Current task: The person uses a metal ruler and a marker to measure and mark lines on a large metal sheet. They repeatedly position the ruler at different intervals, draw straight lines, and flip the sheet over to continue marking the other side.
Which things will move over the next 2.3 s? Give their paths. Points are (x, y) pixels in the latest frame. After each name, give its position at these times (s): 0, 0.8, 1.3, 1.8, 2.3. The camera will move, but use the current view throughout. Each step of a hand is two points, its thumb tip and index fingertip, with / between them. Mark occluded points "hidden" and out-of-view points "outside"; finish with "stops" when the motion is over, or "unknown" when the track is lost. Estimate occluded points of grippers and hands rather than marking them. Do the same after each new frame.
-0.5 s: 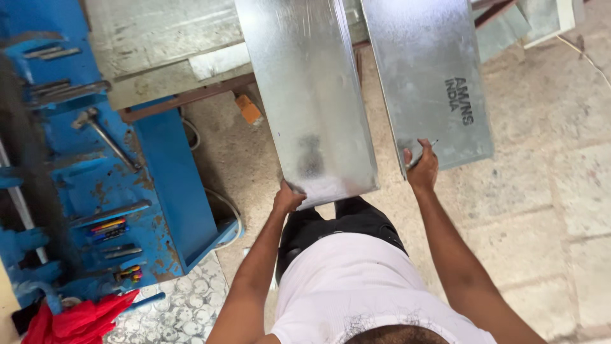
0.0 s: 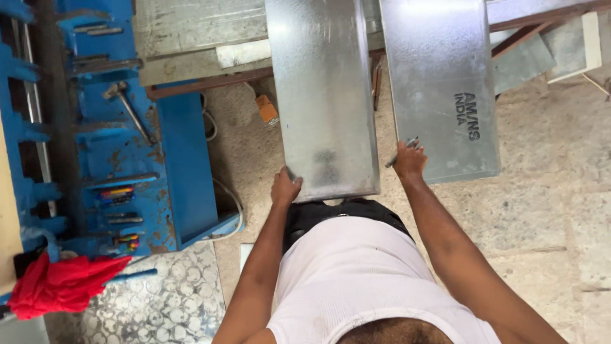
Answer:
metal sheet with AM/NS INDIA print: (440, 81) (425, 88) (372, 85) (324, 102) (325, 95)
marker pen: (400, 154) (404, 144) (415, 160) (375, 158) (335, 136)
small blue tape measure: hidden (386, 156) (336, 159) (274, 166) hidden
left hand: (301, 179)/(284, 166) (396, 143)/(392, 136) (346, 146)/(340, 146) (283, 154)/(276, 151) (315, 145)/(302, 107)
right hand: (399, 156)/(401, 148) (398, 143)/(403, 134) (407, 149)/(410, 143) (369, 149)/(370, 141) (320, 135)/(323, 127)

